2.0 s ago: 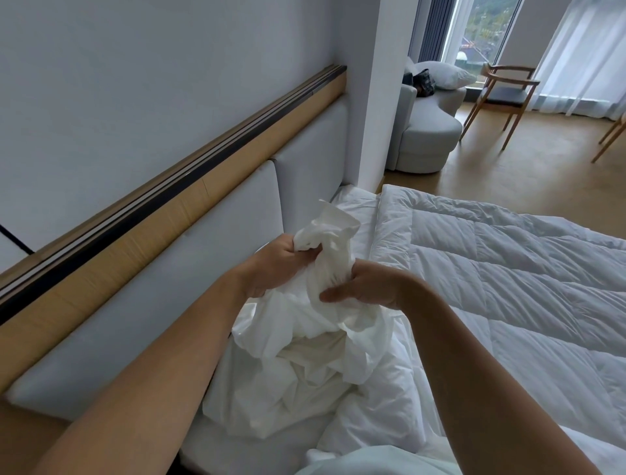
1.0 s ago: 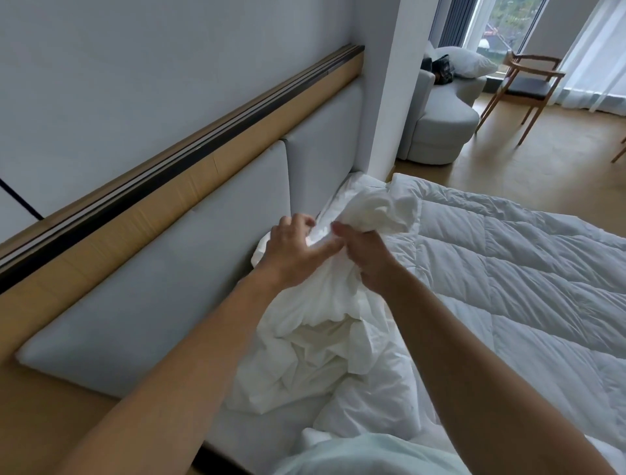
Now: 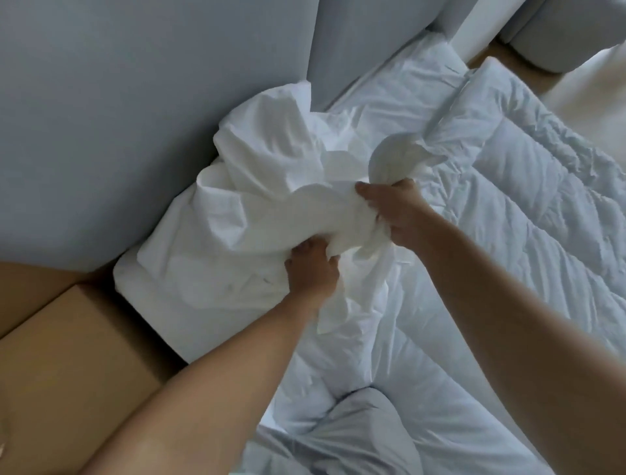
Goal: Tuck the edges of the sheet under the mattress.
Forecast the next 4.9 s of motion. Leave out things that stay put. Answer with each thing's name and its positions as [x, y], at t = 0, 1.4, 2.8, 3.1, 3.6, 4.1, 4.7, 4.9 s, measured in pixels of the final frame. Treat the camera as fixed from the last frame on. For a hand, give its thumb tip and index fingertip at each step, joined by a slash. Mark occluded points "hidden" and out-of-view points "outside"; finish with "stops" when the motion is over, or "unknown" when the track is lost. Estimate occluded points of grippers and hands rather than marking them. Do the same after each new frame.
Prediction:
white sheet: [284, 215] [288, 157] [241, 50] outside [317, 169] [269, 235] [269, 236] [271, 249]
left hand: [336, 253]/[321, 240] outside/[219, 57] unknown
right hand: [355, 187]/[363, 194] outside unknown

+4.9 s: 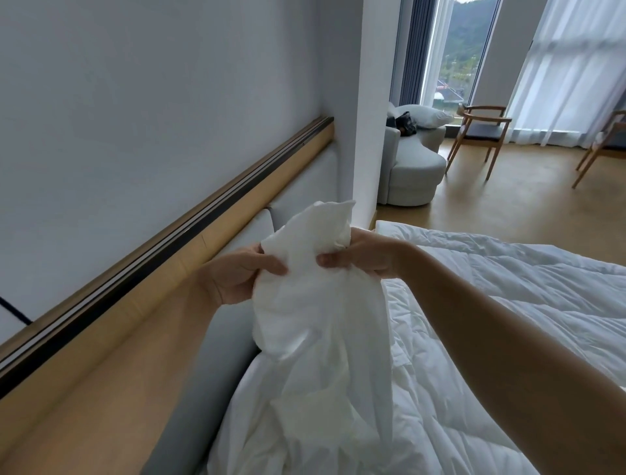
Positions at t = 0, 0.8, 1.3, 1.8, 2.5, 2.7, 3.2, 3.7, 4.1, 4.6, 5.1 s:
white sheet: [318, 348] [312, 361] [307, 367] [304, 373] [302, 388] [302, 393] [303, 398] [304, 402] [308, 393] [304, 389] [305, 397]
left hand: [292, 272]/[308, 258] [282, 288]/[301, 278] [293, 312]/[305, 303] [298, 284]/[306, 281] [309, 332]/[320, 316] [317, 287]/[323, 292] [313, 361]/[326, 329] [313, 332]/[318, 307] [287, 324]/[307, 311] [298, 365]/[317, 341] [307, 332]/[321, 316]
right hand: [315, 264]/[311, 252] [318, 267]/[309, 269] [323, 273]/[318, 282] [315, 317]/[302, 302] [313, 278]/[309, 288] [314, 346]/[305, 331] [313, 305]/[305, 305] [321, 322]/[311, 313] [325, 300]/[317, 294] [329, 308]/[319, 302] [330, 343]/[323, 349]

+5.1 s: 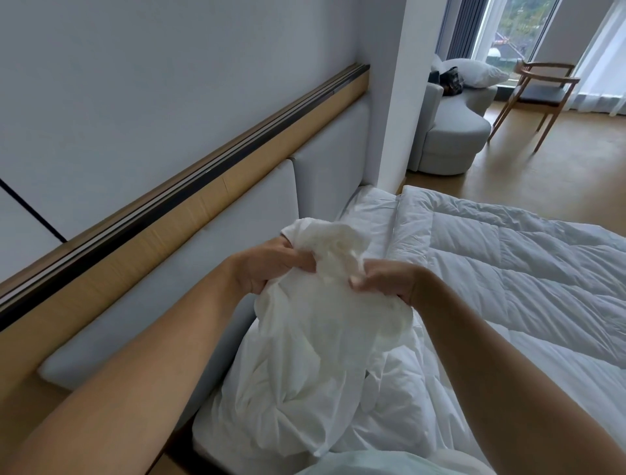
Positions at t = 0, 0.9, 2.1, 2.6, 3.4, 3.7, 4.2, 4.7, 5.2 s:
left hand: [319, 274]/[334, 260] [323, 250]/[331, 246] [312, 242]/[328, 237] [298, 319]/[321, 304] [316, 266]/[323, 241] [301, 313]/[325, 292] [279, 294]/[304, 266] [304, 302]/[320, 275] [304, 278]/[315, 256]
right hand: [341, 287]/[333, 293] [339, 312]/[325, 293] [335, 283]/[319, 271] [333, 250]/[326, 247] [328, 277]/[317, 271] [330, 252]/[319, 249] [333, 283]/[319, 283] [334, 272]/[321, 266] [337, 262]/[324, 264]

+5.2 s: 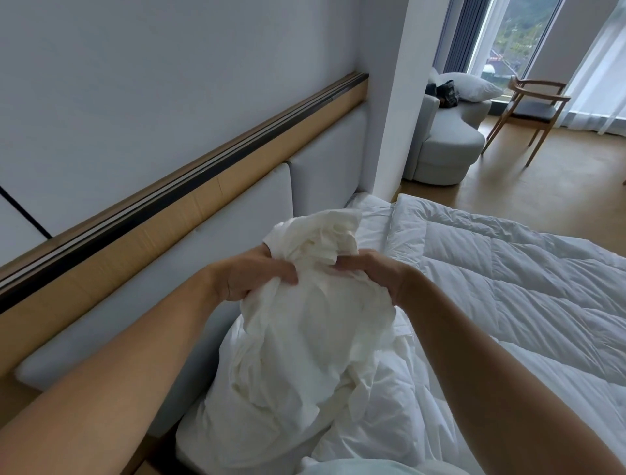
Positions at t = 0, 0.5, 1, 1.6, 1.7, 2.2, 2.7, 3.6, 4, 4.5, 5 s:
white sheet: [303, 338] [300, 336] [298, 341] [297, 334] [294, 332] [293, 343] [297, 338] [307, 322] [301, 321] [303, 318] [300, 314]
left hand: [297, 283]/[308, 261] [308, 300]/[315, 270] [297, 281]/[309, 260] [287, 323]/[311, 306] [286, 324]/[312, 307] [288, 266]/[309, 255] [297, 241]/[316, 236] [323, 265]/[329, 251] [300, 259]/[316, 247] [300, 242]/[316, 236] [274, 233]/[304, 223]
right hand: [330, 268]/[317, 270] [338, 274]/[327, 270] [316, 290]/[303, 285] [318, 264]/[308, 257] [320, 260]/[309, 251] [301, 335]/[281, 312] [305, 302]/[290, 290] [346, 236]/[326, 229] [340, 237]/[322, 233] [337, 251]/[316, 243] [325, 252]/[308, 253]

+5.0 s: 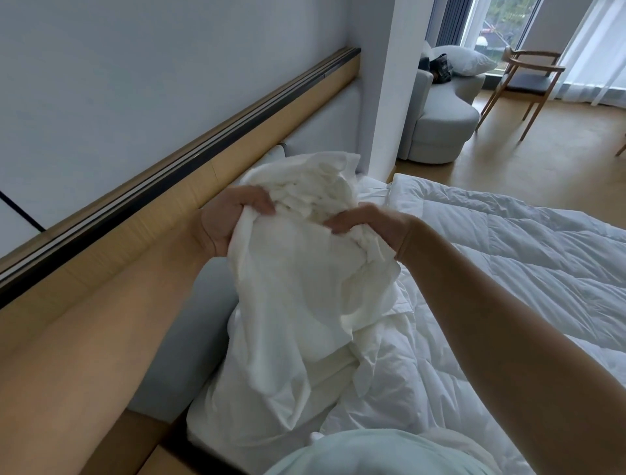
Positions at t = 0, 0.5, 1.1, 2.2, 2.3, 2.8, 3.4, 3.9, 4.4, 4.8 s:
white sheet: [305, 294] [302, 295] [298, 294] [288, 304] [288, 304] [292, 302] [296, 300] [303, 303] [299, 308] [306, 308]
left hand: [275, 214]/[304, 203] [291, 241]/[310, 232] [268, 268]/[305, 251] [265, 195]/[270, 190] [271, 194]/[272, 189] [264, 208]/[274, 201] [293, 253]/[318, 240] [302, 244]/[319, 213] [293, 196]/[306, 201] [304, 285]/[329, 259]
right hand: [328, 231]/[311, 234] [338, 222]/[318, 214] [333, 206]/[317, 195] [298, 255]/[281, 244] [296, 277]/[276, 260] [320, 265]/[300, 262] [345, 202]/[322, 200] [343, 209]/[327, 209] [341, 279]/[303, 267] [347, 213]/[328, 210]

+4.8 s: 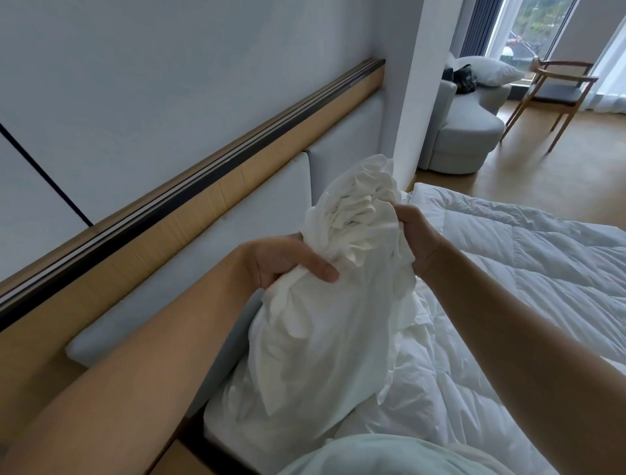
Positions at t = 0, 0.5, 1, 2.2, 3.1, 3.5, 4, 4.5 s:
white sheet: [333, 309] [336, 308] [330, 308] [329, 318] [330, 305] [323, 308] [303, 307] [308, 301]
left hand: [332, 285]/[355, 262] [327, 272]/[353, 259] [322, 281]/[345, 256] [333, 262]/[350, 256] [342, 243]/[353, 231] [315, 272]/[337, 259] [314, 209]/[319, 210] [301, 288]/[331, 274]
right hand: [374, 218]/[357, 214] [372, 221]/[352, 219] [371, 228]/[353, 225] [368, 240]/[353, 240] [369, 232]/[349, 225] [351, 226]/[339, 222] [331, 295]/[307, 282] [347, 219]/[338, 218]

